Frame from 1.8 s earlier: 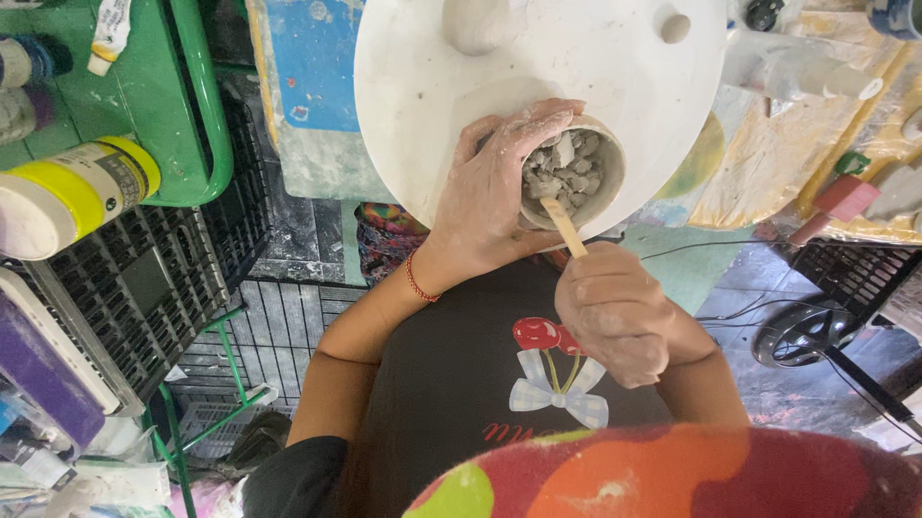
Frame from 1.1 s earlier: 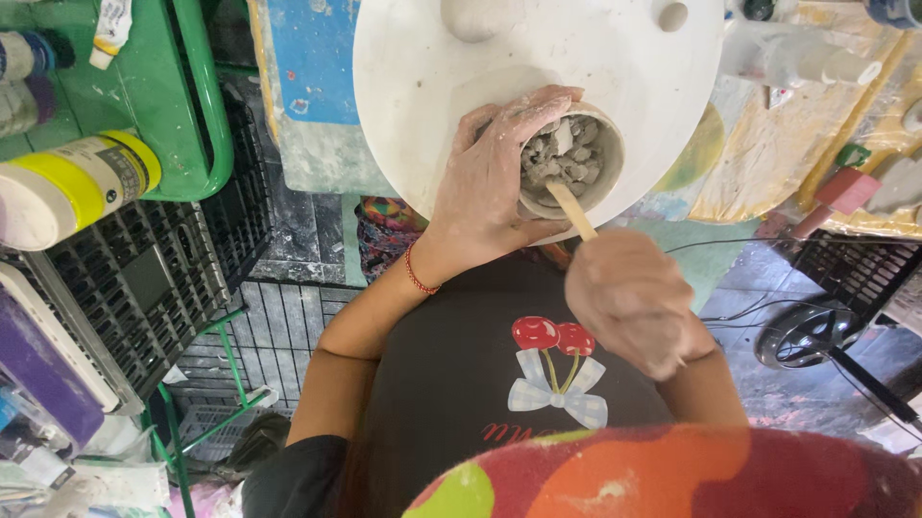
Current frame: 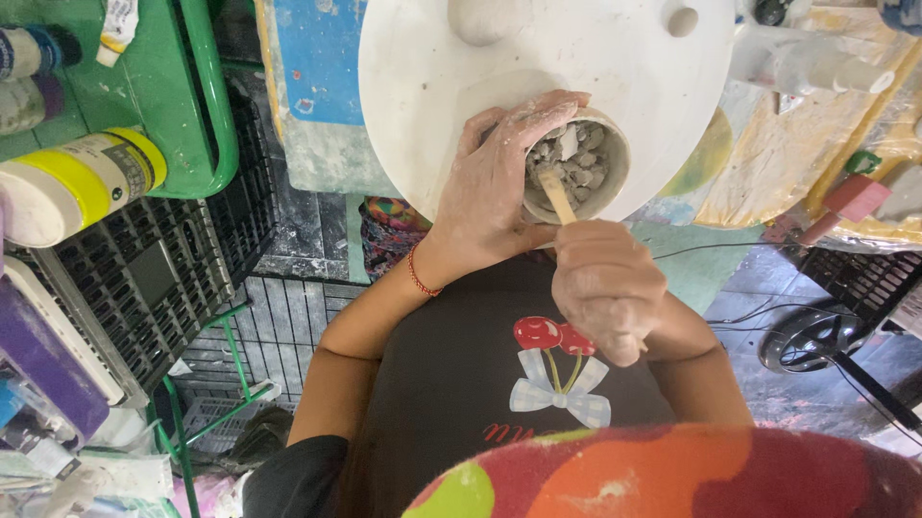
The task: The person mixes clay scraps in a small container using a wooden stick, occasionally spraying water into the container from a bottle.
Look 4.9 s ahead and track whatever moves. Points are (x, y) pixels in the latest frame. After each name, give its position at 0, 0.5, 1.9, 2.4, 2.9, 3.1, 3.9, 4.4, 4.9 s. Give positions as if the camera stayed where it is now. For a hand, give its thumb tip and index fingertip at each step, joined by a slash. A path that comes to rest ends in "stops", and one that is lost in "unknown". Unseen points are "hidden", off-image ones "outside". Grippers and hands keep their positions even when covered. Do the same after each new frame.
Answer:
flat wooden stick: (566, 216) (595, 187) (599, 188) (617, 205) (599, 172) (603, 192) (655, 211) (604, 192) (599, 194)
right hand: (608, 329)/(604, 314) (602, 245)/(632, 280) (606, 242)/(637, 270) (628, 288)/(639, 287) (621, 231)/(658, 227) (583, 256)/(631, 267) (782, 353)/(730, 302) (696, 271)/(670, 268) (699, 254)/(680, 260)

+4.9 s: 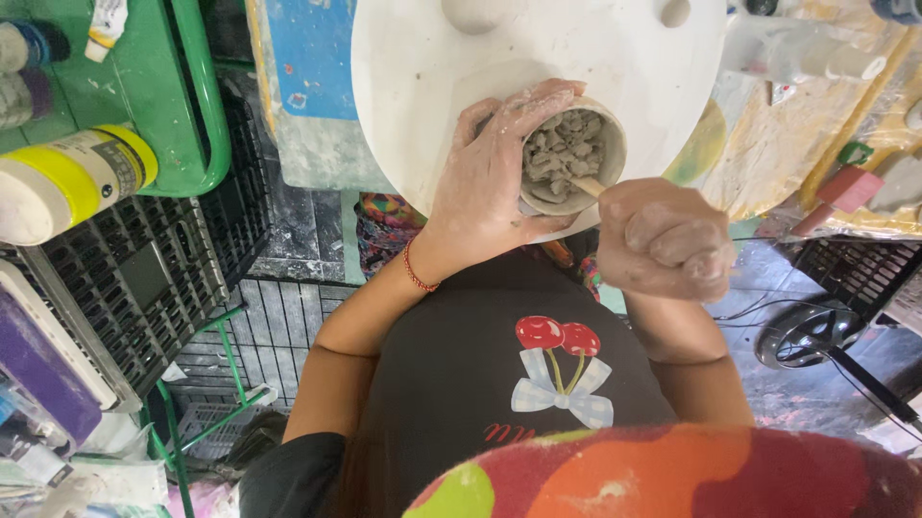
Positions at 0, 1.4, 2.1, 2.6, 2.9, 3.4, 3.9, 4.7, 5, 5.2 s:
flat wooden stick: (592, 187) (616, 169) (642, 158) (601, 208) (632, 182) (600, 207) (615, 193) (586, 189) (572, 177) (617, 201)
right hand: (692, 245)/(673, 252) (671, 154)/(597, 162) (704, 99)/(676, 138) (718, 240)/(690, 206) (766, 218)/(725, 197) (733, 229)/(699, 190) (811, 302)/(804, 231) (738, 253)/(730, 220) (713, 248)/(684, 213) (796, 333)/(735, 273)

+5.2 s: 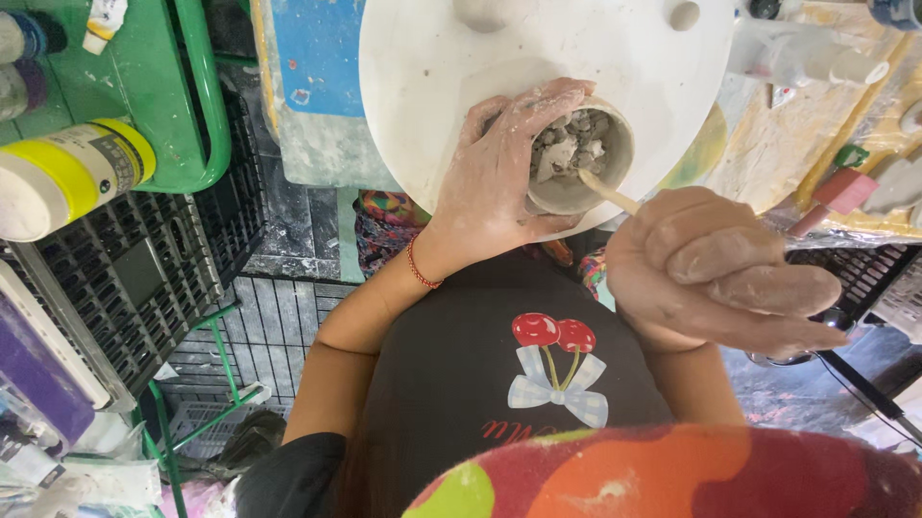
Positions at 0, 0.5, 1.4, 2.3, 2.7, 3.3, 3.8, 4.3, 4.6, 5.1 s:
flat wooden stick: (619, 199) (566, 156) hidden hidden (620, 174) (650, 190) (600, 191) (581, 180) (613, 189) (587, 160)
left hand: (586, 219)/(566, 108) (582, 223)/(568, 101) (586, 225)/(571, 103) (587, 220)/(570, 100) (599, 217)/(564, 100) (582, 215)/(572, 97) (599, 211)/(562, 103) (593, 204)/(564, 100) (603, 210)/(567, 104) (595, 214)/(568, 101)
right hand: (796, 331)/(737, 271) (742, 189)/(661, 175) (619, 227)/(622, 221) (761, 166)/(692, 161) (746, 221)/(735, 205) (683, 212)/(700, 209) (648, 225)/(612, 189) (647, 215)/(606, 188) (689, 229)/(641, 190) (660, 202)/(613, 165)

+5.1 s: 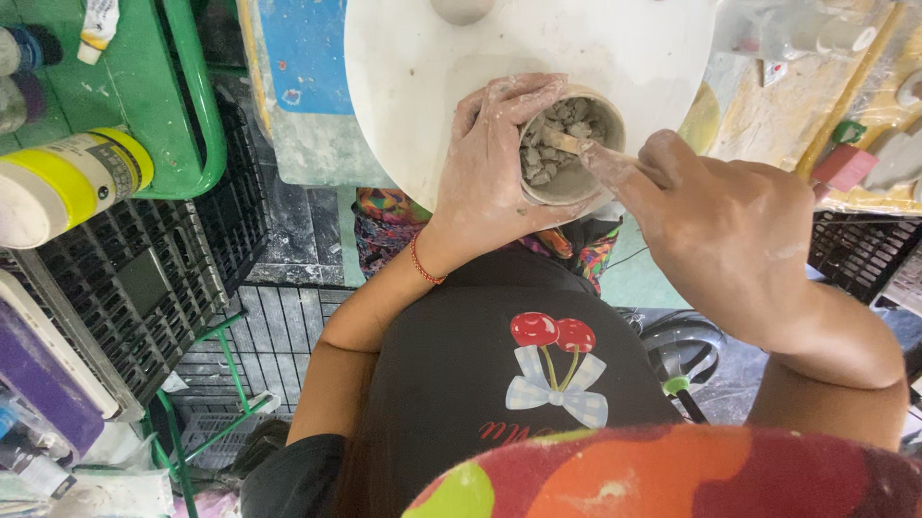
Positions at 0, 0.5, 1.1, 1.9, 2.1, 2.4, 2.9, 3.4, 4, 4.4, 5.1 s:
flat wooden stick: (576, 145) (613, 160) (624, 159) (617, 162) (623, 174) (624, 146) (610, 140) (605, 172) (592, 218) (585, 220) (614, 156)
grey clay scraps: (560, 138) (560, 139) (559, 138) (565, 137) (565, 138) (570, 142) (571, 143) (566, 156) (564, 155) (565, 146) (571, 148)
left hand: (589, 202)/(556, 88) (586, 197)/(562, 85) (589, 197)/(558, 81) (589, 200)/(564, 84) (587, 200)/(565, 83) (587, 204)/(565, 88) (589, 206)/(570, 85) (580, 215)/(572, 95) (590, 216)/(571, 102) (590, 208)/(563, 92) (590, 206)/(567, 93)
right hand: (652, 185)/(603, 149) (670, 189)/(634, 160) (671, 193)/(643, 160) (670, 196)/(648, 174) (698, 244)/(628, 172) (697, 208)/(659, 147) (668, 153)/(622, 116) (620, 172)/(673, 161) (593, 200)/(596, 231) (601, 205)/(596, 235) (637, 169)/(657, 148)

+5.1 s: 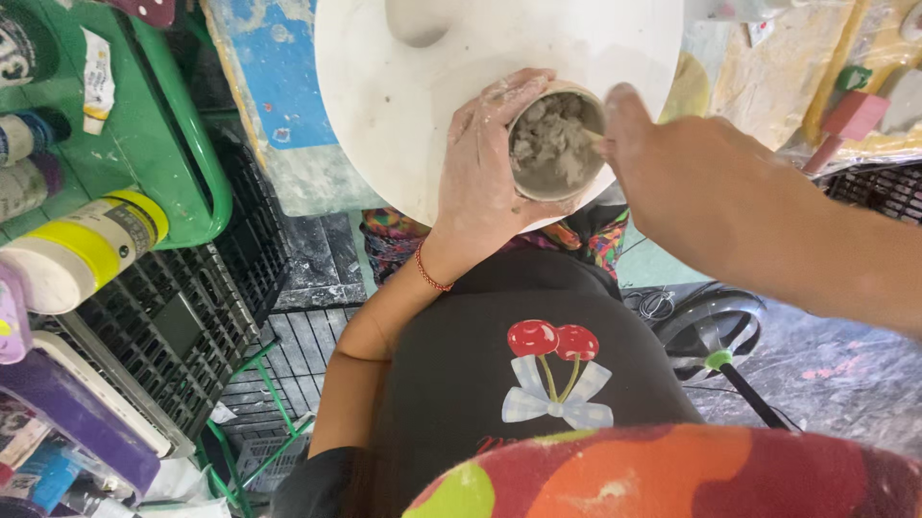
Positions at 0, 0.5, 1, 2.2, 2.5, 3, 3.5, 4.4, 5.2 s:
small round cup with orange outside: (556, 142) (544, 151) (556, 142) (558, 146) (541, 148) (537, 165) (547, 157) (534, 155) (487, 110)
flat wooden stick: (599, 141) (582, 171) (637, 145) (624, 129) (611, 132) (582, 141) (597, 160) (598, 118) (605, 130)
grey clay scraps: (553, 140) (537, 176) (572, 143) (567, 139) (546, 144) (537, 174) (545, 170) (569, 193) (593, 186)
left hand: (584, 194)/(537, 85) (556, 222)/(531, 91) (576, 203)/(532, 76) (561, 213)/(542, 83) (560, 209)/(532, 89) (543, 226)/(534, 98) (559, 217)/(539, 98) (529, 153)/(572, 95) (484, 179)/(489, 86)
right hand: (624, 151)/(645, 125) (592, 191)/(607, 154) (659, 161)/(685, 125) (639, 145)/(655, 117) (626, 148)/(630, 120) (617, 152)/(633, 129) (650, 181)/(659, 160) (620, 125)/(638, 104) (650, 158)/(653, 152)

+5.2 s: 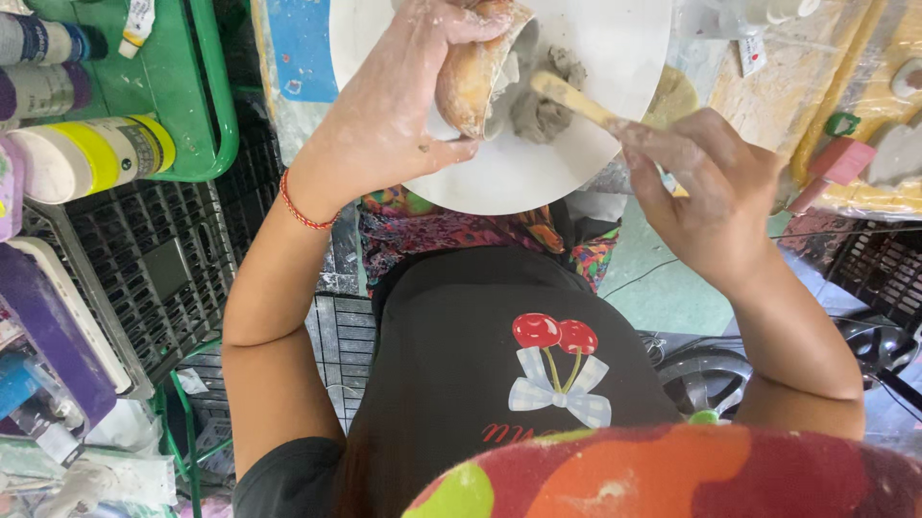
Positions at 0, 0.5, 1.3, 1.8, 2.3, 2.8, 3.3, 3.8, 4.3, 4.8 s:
small round cup with orange outside: (483, 72) (508, 102) (482, 89) (479, 88) (478, 97) (480, 88) (490, 90) (486, 70) (503, 76) (502, 70)
flat wooden stick: (594, 111) (565, 122) (540, 63) (519, 76) (487, 115) (496, 109) (530, 104) (561, 32) (586, 64) (566, 83)
left hand: (474, 148)/(484, 39) (477, 177)/(535, 78) (444, 170)/(501, 21) (433, 170)/(497, 20) (426, 182)/(497, 42) (441, 170)/(502, 46) (445, 170)/(525, 53) (450, 152)/(526, 25) (471, 138)/(540, 41) (474, 110)/(532, 44)
right hand: (635, 146)/(636, 134) (594, 129)/(591, 116) (606, 121)/(570, 81) (603, 130)/(560, 85) (586, 160)/(532, 131) (598, 163)/(539, 124) (612, 151)/(553, 115) (650, 97)/(596, 41) (631, 72)/(621, 63) (587, 75)/(560, 77)

